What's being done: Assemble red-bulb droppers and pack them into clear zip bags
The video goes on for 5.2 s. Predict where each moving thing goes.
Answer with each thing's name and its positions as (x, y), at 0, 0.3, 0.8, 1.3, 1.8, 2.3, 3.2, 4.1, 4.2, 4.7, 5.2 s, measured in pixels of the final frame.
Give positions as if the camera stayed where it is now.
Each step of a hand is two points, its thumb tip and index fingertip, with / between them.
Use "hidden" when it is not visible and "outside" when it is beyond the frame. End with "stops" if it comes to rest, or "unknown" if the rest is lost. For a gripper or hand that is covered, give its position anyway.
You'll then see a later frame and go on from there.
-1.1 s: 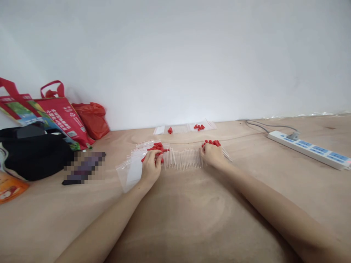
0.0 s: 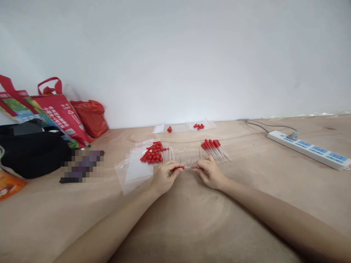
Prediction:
red rubber bulb: (180, 168) (180, 173) (179, 175) (180, 171) (218, 143) (217, 145) hidden hidden hidden hidden hidden
clear glass dropper tube: (191, 167) (191, 171) (191, 172) (190, 169) (224, 153) (222, 154) hidden hidden hidden hidden hidden
red rubber bulb: hidden hidden hidden hidden hidden hidden (154, 158) (179, 165) (179, 165) (177, 167) (178, 172)
clear glass dropper tube: hidden hidden hidden hidden hidden hidden (199, 157) (192, 163) (192, 163) (189, 168) (189, 171)
left hand: (182, 169)/(184, 168) (182, 171)/(185, 174) (185, 174)/(186, 176) (184, 172)/(184, 171) (177, 168)/(174, 153) (177, 170)/(176, 154) (160, 156)/(157, 157) (179, 168)/(182, 163) (179, 168)/(182, 163) (180, 169)/(182, 168) (182, 172)/(183, 173)
right hand: (195, 169)/(192, 170) (196, 170)/(190, 172) (195, 172)/(191, 175) (191, 171)/(187, 173) (219, 146)/(219, 146) (216, 152)/(216, 151) (204, 154)/(201, 154) (197, 166)/(191, 165) (196, 167)/(191, 165) (194, 172)/(187, 169) (198, 172)/(189, 172)

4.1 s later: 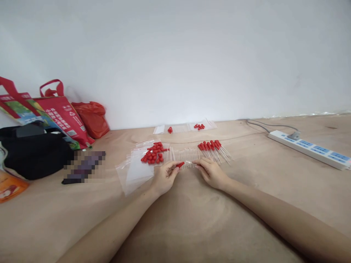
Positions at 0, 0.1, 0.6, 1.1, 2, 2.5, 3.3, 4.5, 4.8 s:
red rubber bulb: (180, 165) (180, 165) (178, 167) (179, 173) (191, 153) (215, 145) hidden hidden hidden
clear glass dropper tube: (192, 164) (193, 164) (190, 169) (190, 172) (200, 159) (220, 153) hidden hidden hidden
red rubber bulb: hidden hidden hidden hidden hidden hidden (159, 156) (180, 168) (181, 170)
clear glass dropper tube: hidden hidden hidden hidden hidden hidden (198, 157) (192, 167) (192, 170)
left hand: (180, 168)/(183, 164) (179, 169)/(183, 164) (181, 169)/(182, 169) (183, 173)/(184, 173) (176, 166)/(175, 157) (160, 158)/(158, 156) (160, 155)/(160, 155) (182, 169)/(186, 167) (183, 171)/(186, 171)
right hand: (198, 167)/(192, 166) (197, 167)/(191, 166) (195, 172)/(188, 169) (199, 172)/(190, 173) (200, 160)/(200, 161) (214, 148)/(216, 148) (200, 154)/(200, 155) (197, 171)/(194, 171) (196, 174)/(193, 174)

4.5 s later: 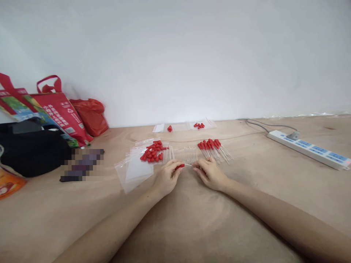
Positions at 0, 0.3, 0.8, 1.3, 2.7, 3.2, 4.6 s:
red rubber bulb: (180, 167) (180, 169) (181, 175) (182, 171) hidden hidden hidden
red rubber bulb: hidden hidden hidden hidden (154, 157) (172, 160) (178, 173)
clear glass dropper tube: hidden hidden hidden hidden (196, 156) (198, 154) (191, 172)
left hand: (181, 168)/(185, 165) (182, 169)/(186, 169) (186, 175)/(188, 177) (183, 172)/(186, 169) (157, 160)/(154, 159) (170, 163)/(168, 165) (183, 173)/(185, 176)
right hand: (196, 169)/(193, 170) (196, 172)/(192, 173) (196, 173)/(193, 176) (193, 173)/(190, 173) (199, 153)/(200, 155) (198, 155)/(197, 156) (202, 169)/(196, 174)

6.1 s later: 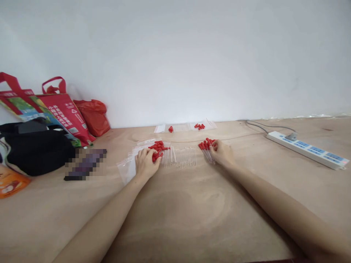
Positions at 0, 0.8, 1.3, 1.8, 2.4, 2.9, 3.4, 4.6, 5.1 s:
red rubber bulb: (156, 156) (166, 154) (180, 175) (182, 169) (182, 175) (182, 177) (183, 171) hidden hidden
clear glass dropper tube: hidden (195, 156) (197, 154) (193, 168) (192, 173) (192, 175) (191, 172) hidden hidden
left hand: (159, 157)/(157, 154) (165, 157)/(165, 157) (184, 178)/(183, 175) (182, 170)/(183, 170) (185, 175)/(187, 177) (187, 178)/(188, 181) (184, 174)/(187, 170) (158, 157)/(156, 154) (156, 153)/(157, 148)
right hand: (212, 147)/(212, 146) (196, 153)/(198, 155) (197, 154)/(197, 155) (196, 171)/(197, 172) (195, 173)/(196, 176) (195, 174)/(195, 179) (191, 174)/(190, 177) (202, 154)/(204, 156) (193, 153)/(196, 154)

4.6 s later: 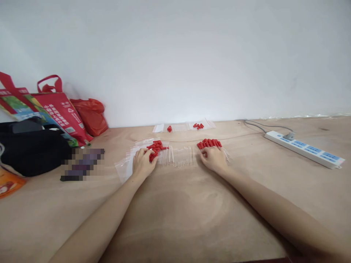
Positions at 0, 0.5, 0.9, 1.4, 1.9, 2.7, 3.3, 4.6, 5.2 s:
red rubber bulb: (152, 156) (154, 153) (153, 153) (180, 162) (180, 166) (181, 175) (182, 168) hidden hidden
clear glass dropper tube: (192, 156) (192, 155) (192, 153) (195, 163) (193, 166) (192, 174) (193, 169) hidden hidden
red rubber bulb: hidden hidden hidden hidden hidden hidden hidden (152, 157) (182, 178)
left hand: (157, 157)/(154, 154) (155, 153)/(155, 148) (155, 154)/(154, 154) (178, 165)/(177, 164) (182, 169)/(185, 166) (185, 176)/(186, 177) (180, 170)/(180, 164) (158, 157)/(154, 157) (180, 180)/(181, 179)
right hand: (200, 154)/(203, 156) (192, 153)/(194, 154) (192, 150)/(195, 153) (200, 166)/(199, 168) (196, 170)/(195, 172) (195, 173)/(193, 177) (196, 170)/(193, 171) (190, 152)/(194, 155) (194, 152)/(196, 155)

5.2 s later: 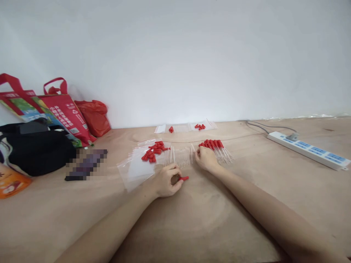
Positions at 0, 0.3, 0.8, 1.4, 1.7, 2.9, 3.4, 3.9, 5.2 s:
red rubber bulb: (184, 178) (184, 177) (183, 170) (186, 177) (187, 180) (198, 146) stops
clear glass dropper tube: (195, 152) (209, 164) (195, 172) (194, 177) (195, 179) (202, 155) hidden hidden (204, 156)
red rubber bulb: hidden hidden hidden hidden hidden (154, 158) (153, 157) (177, 169) (180, 170)
clear glass dropper tube: hidden hidden hidden hidden hidden (190, 156) (190, 156) (191, 150) (191, 171)
left hand: (182, 180)/(183, 179) (186, 177)/(186, 179) (185, 173)/(185, 172) (187, 178)/(190, 181) (189, 181)/(191, 183) (159, 158)/(157, 156) (156, 158)/(152, 159) (176, 169)/(173, 172) (183, 171)/(185, 170)
right hand: (196, 152)/(198, 155) (209, 165)/(206, 166) (200, 175)/(196, 175) (200, 176)/(195, 178) (198, 179)/(196, 183) (202, 150)/(203, 152) (191, 154)/(194, 157) (192, 152)/(193, 153) (198, 175)/(194, 174)

